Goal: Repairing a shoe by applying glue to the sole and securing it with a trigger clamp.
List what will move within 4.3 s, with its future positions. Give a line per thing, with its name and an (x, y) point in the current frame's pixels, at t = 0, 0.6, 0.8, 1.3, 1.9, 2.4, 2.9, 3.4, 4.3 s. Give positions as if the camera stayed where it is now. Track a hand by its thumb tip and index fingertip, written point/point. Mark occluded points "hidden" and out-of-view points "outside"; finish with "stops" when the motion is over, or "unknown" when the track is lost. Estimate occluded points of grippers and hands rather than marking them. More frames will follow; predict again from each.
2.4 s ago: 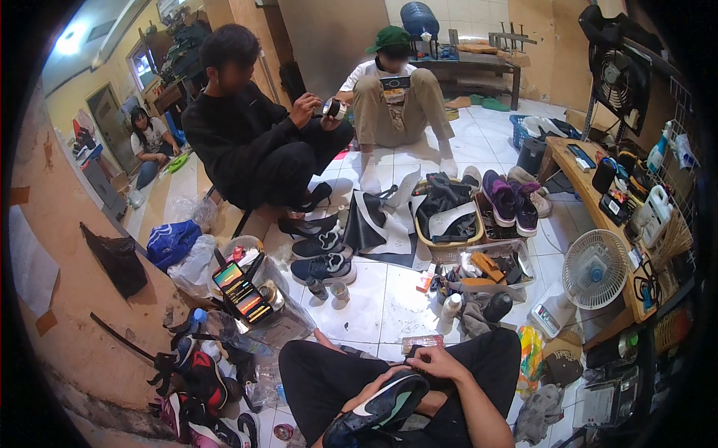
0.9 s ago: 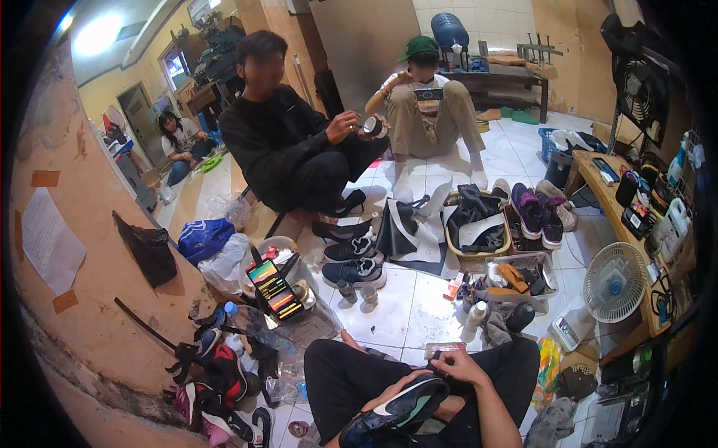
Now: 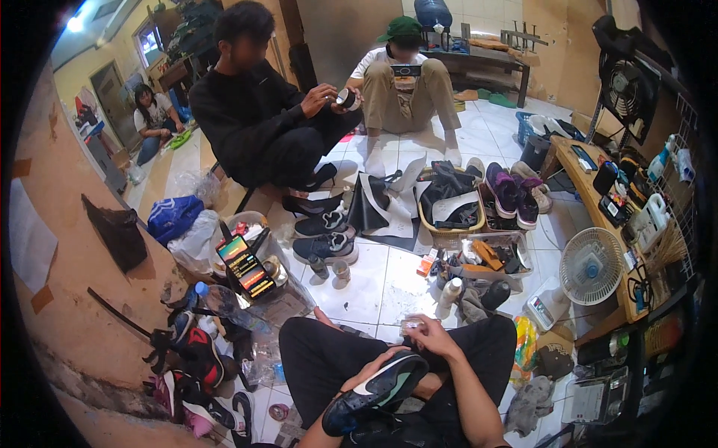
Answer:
dark sneaker with white swoosh: (377, 392) (382, 395) (385, 395) (383, 395) (395, 392) (391, 399) (387, 396) (390, 396) (384, 397)
left hand: (400, 380)/(404, 350) (398, 361)/(410, 352) (401, 355)/(416, 354) (401, 354)/(417, 352) (406, 350)/(421, 346) (407, 356)/(421, 352) stops
right hand: (406, 331)/(408, 320) (405, 321)/(407, 304) (430, 344)/(428, 340) (431, 337)/(428, 335) (433, 330)/(430, 328) (433, 338)/(431, 335) (491, 338)/(495, 342) (509, 359)/(505, 339) (473, 388)/(477, 378)

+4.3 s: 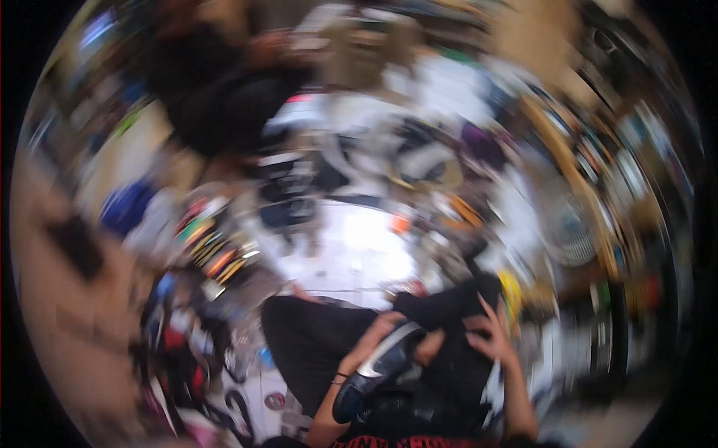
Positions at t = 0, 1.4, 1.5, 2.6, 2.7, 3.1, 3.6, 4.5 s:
dark sneaker with white swoosh: (379, 368) (361, 367) (359, 368) (374, 372) (375, 371) (362, 372) (368, 382) (391, 393)
left hand: (387, 324)/(399, 316) (367, 318)/(386, 314) (368, 318)/(387, 313) (374, 323)/(388, 317) (379, 324)/(393, 318) (373, 323)/(388, 316) (371, 325)/(389, 322) (380, 347)/(403, 342)
right hand: (464, 340)/(464, 330) (465, 313)/(467, 301) (482, 310)/(491, 299) (543, 323)/(555, 319) (499, 319)/(502, 304) (396, 329)/(382, 317) (394, 339)/(382, 324) (411, 372)/(386, 343)

